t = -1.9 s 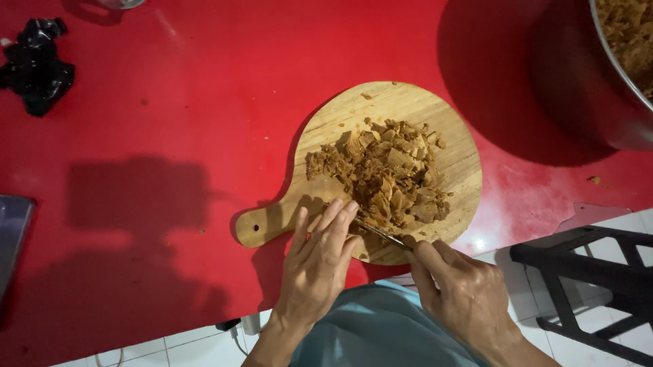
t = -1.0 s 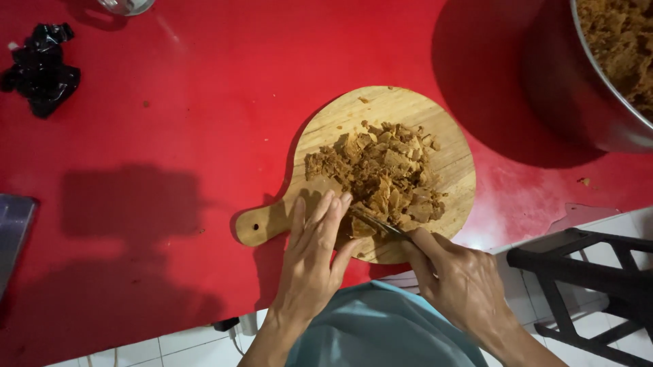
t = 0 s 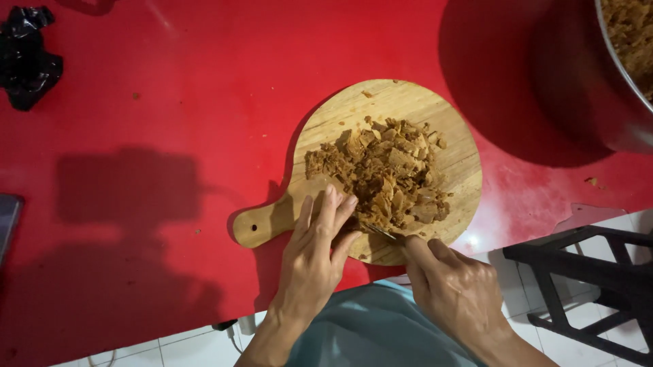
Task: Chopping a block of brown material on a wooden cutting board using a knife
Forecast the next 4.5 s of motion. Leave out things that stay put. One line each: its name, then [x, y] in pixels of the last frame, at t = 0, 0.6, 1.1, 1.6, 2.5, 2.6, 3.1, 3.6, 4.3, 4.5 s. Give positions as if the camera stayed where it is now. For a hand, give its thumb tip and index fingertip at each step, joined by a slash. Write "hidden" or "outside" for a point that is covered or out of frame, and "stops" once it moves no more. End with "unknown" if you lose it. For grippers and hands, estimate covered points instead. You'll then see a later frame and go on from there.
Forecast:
kitchen knife with dark handle: [384, 232] [382, 226] [379, 223] [392, 208] [383, 225] [383, 225] [385, 224] [387, 223] [387, 225] [386, 229]
block of brown material: [349, 226] [355, 230] [360, 233] [357, 220] [354, 224] stops
left hand: [360, 230]/[333, 192] [367, 230]/[362, 219] [366, 237]/[355, 219] [356, 217]/[327, 182] [368, 237]/[336, 189] [366, 238]/[334, 189] [365, 240]/[335, 194] [365, 240]/[339, 194] [364, 245]/[332, 197] [362, 245]/[327, 197]
right hand: [413, 251]/[420, 262] [407, 247]/[418, 246] [407, 236]/[421, 247] [417, 229]/[423, 222] [426, 243]/[417, 249] [417, 242]/[415, 247] [421, 239]/[420, 249] [413, 239]/[421, 250] [412, 240]/[422, 253] [418, 242]/[417, 253]

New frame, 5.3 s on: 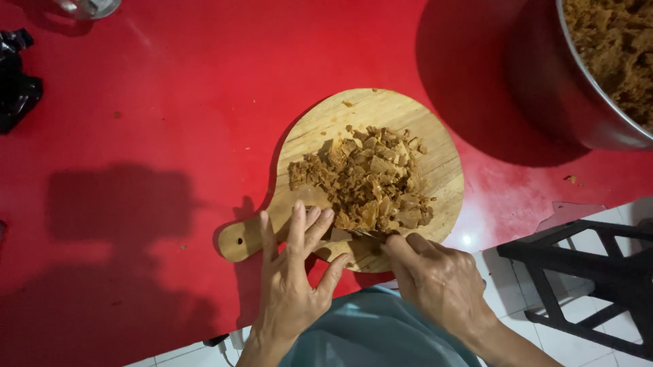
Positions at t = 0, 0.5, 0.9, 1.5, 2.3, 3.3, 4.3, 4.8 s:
block of brown material: [336, 236] [332, 238] [334, 238] [332, 238] [333, 238] [326, 242] stops
left hand: [348, 254]/[302, 208] [344, 253]/[304, 210] [349, 255]/[302, 205] [343, 251]/[300, 206] [344, 253]/[300, 207] [335, 246]/[305, 214] stops

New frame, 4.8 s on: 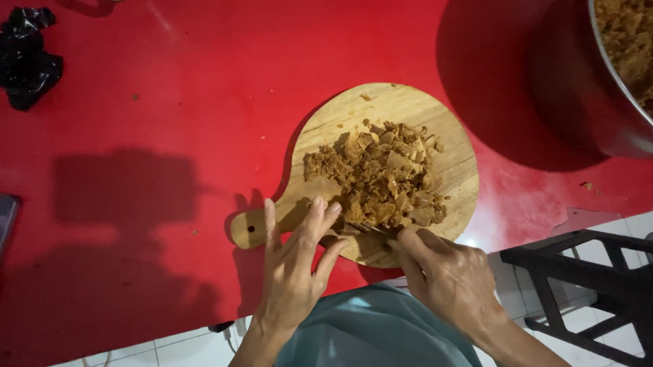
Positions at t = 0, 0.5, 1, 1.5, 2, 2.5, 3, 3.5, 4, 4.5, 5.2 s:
block of brown material: [340, 231] [340, 232] [339, 232] [345, 229] [344, 226] [343, 227] [342, 225] [341, 227] [340, 225] [337, 221] [346, 216]
left hand: [346, 238]/[320, 204] [347, 237]/[330, 210] [346, 237]/[329, 211] [345, 233]/[334, 213] [349, 225]/[323, 193] [347, 233]/[335, 209] [345, 230]/[326, 197] [343, 233]/[332, 205] [348, 230]/[329, 196] [342, 228]/[327, 195] [351, 224]/[309, 156]
right hand: [398, 244]/[412, 257] [401, 247]/[418, 263] [402, 251]/[411, 265] [402, 245]/[416, 258] [401, 244]/[418, 259] [412, 245]/[424, 261] [406, 244]/[406, 251] [402, 243]/[415, 259] [403, 240]/[411, 254] [400, 243]/[407, 252] [410, 242]/[424, 258]

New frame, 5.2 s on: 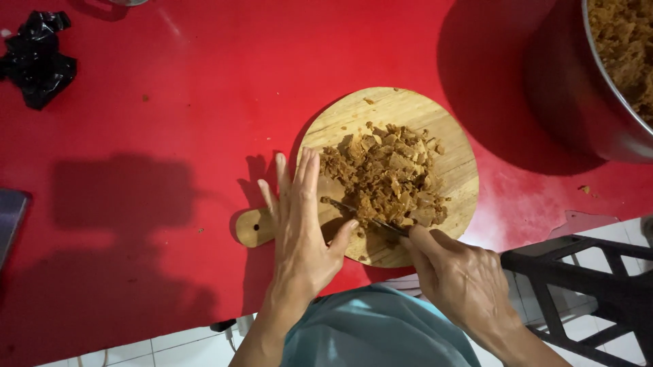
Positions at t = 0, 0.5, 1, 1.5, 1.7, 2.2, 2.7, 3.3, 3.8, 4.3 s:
kitchen knife with dark handle: [380, 222] [378, 219] [377, 227] [375, 225] [378, 227] [369, 235] [372, 226] [386, 211] [388, 210] [378, 218]
block of brown material: [348, 214] [348, 214] [344, 219] [344, 224] [341, 226] [337, 225] [343, 218] hidden hidden hidden
left hand: [353, 224]/[314, 156] [337, 220]/[309, 157] [342, 229]/[333, 197] [349, 232]/[330, 187] [346, 230]/[333, 193] [339, 225]/[327, 198] [338, 228]/[333, 197] [327, 228]/[314, 202] [336, 228]/[332, 200] [333, 227]/[329, 188]
right hand: [411, 242]/[425, 257] [420, 240]/[429, 253] [402, 244]/[414, 254] [405, 239]/[406, 247] [405, 238]/[411, 253] [407, 244]/[402, 256] [402, 238]/[406, 251] [414, 234]/[425, 240] [412, 231]/[428, 244] [408, 237]/[408, 245]

